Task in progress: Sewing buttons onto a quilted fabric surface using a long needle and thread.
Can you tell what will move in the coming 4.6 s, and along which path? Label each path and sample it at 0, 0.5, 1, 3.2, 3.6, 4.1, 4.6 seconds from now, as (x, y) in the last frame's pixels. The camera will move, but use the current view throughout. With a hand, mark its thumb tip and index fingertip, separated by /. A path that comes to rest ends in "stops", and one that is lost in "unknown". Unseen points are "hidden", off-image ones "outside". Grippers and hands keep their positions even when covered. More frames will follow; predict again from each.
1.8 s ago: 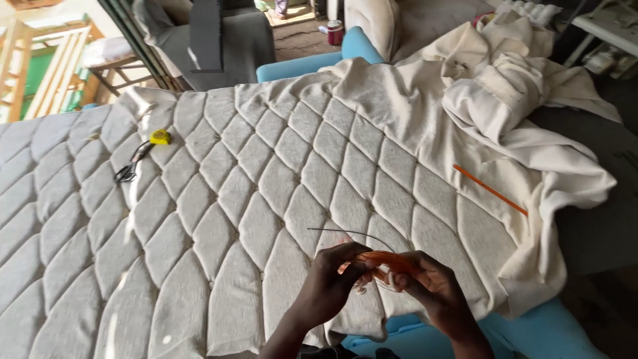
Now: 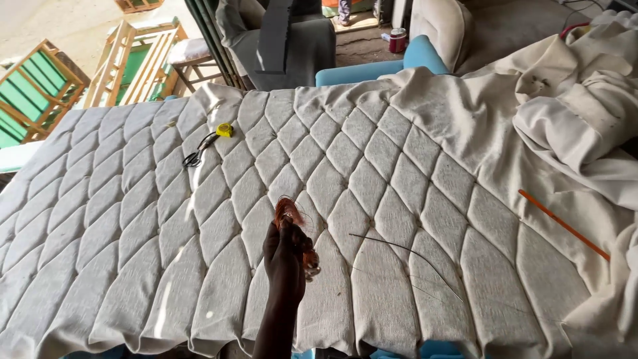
bundle of orange threads with buttons: (297, 231) (300, 251) (389, 241) (315, 250) stops
single white button with orange thread: hidden hidden hidden (475, 345) (417, 317) (399, 308) (382, 305)
left hand: (286, 220)/(291, 230) (284, 221)/(287, 195) (377, 245)/(394, 223) (458, 341)/(456, 346) (360, 297)/(360, 299) unknown

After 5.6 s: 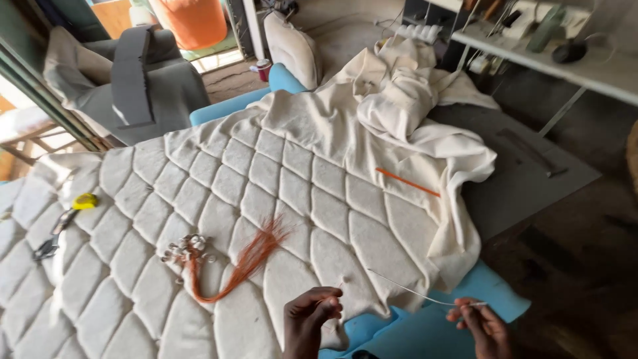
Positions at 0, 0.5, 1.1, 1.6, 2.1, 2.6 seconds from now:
long curved needle: (424, 296) (408, 314) (375, 352) (356, 328) (372, 312) (402, 313)
single white button with orange thread: (344, 282) (337, 311) (324, 287) (331, 349) (333, 285) (346, 281)
left hand: (335, 301)/(337, 298) (364, 312)/(352, 292) (316, 295)/(320, 298) (304, 295)/(315, 291) (352, 333)/(341, 323) (362, 331)/(364, 334)
right hand: (466, 311)/(457, 308) (364, 331)/(364, 321) (385, 314)/(386, 322) (351, 341)/(357, 344) (357, 325)/(349, 323) (374, 328)/(369, 336)

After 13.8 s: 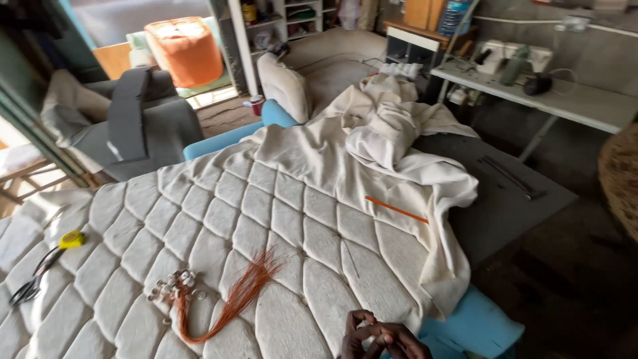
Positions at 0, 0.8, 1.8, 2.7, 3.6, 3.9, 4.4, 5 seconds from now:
long curved needle: (351, 256) (351, 256) (351, 256) (351, 256) (351, 256) (351, 256) (346, 251) (345, 242)
single white button with orange thread: hidden (353, 281) (297, 327) (284, 328) hidden hidden (287, 329) (288, 327)
left hand: (390, 334)/(390, 335) (356, 278)/(357, 279) (292, 326)/(291, 328) (347, 302)/(350, 305) (359, 289)/(361, 290) (349, 276)/(354, 277) (349, 279)/(355, 271) (346, 269)/(353, 259)
right hand: (388, 334)/(371, 334) (359, 283)/(351, 283) (420, 257)/(419, 257) (347, 306)/(348, 312) (361, 295)/(359, 296) (366, 288)/(364, 293) (361, 289)/(360, 289) (360, 271)/(357, 271)

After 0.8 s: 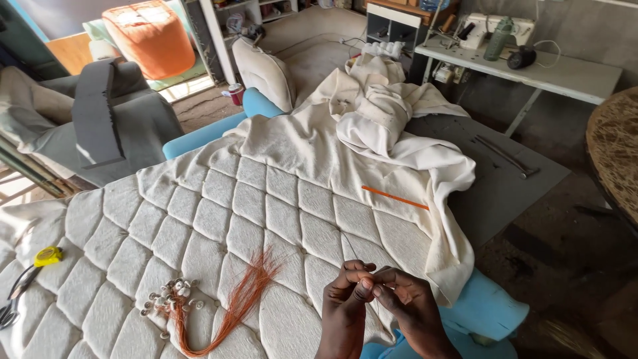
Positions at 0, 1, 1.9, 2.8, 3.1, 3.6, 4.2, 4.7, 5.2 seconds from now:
single white button with orange thread: (367, 284) (304, 328) (294, 337) hidden hidden (294, 332) stops
left hand: (370, 281)/(371, 282) (297, 325)/(296, 327) (359, 304)/(361, 305) (366, 284)/(367, 285) (354, 271)/(358, 271) (354, 274)/(359, 265) (351, 265)/(356, 254) (352, 258)/(356, 250) (351, 253)/(355, 248)
right hand: (374, 287)/(364, 286) (427, 247)/(426, 248) (359, 308)/(360, 313) (367, 289)/(364, 290) (371, 281)/(369, 286) (365, 282)/(365, 282) (364, 265)/(360, 265) (361, 260)/(359, 261) (357, 258)/(354, 257)

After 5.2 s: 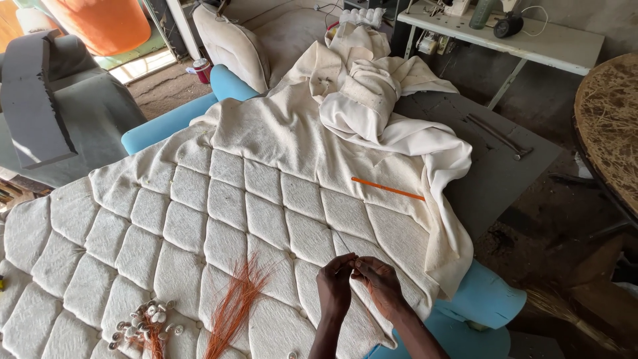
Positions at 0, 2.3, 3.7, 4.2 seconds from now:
long curved needle: (343, 242) hidden (337, 222) hidden
single white button with orange thread: (292, 355) hidden hidden (333, 267)

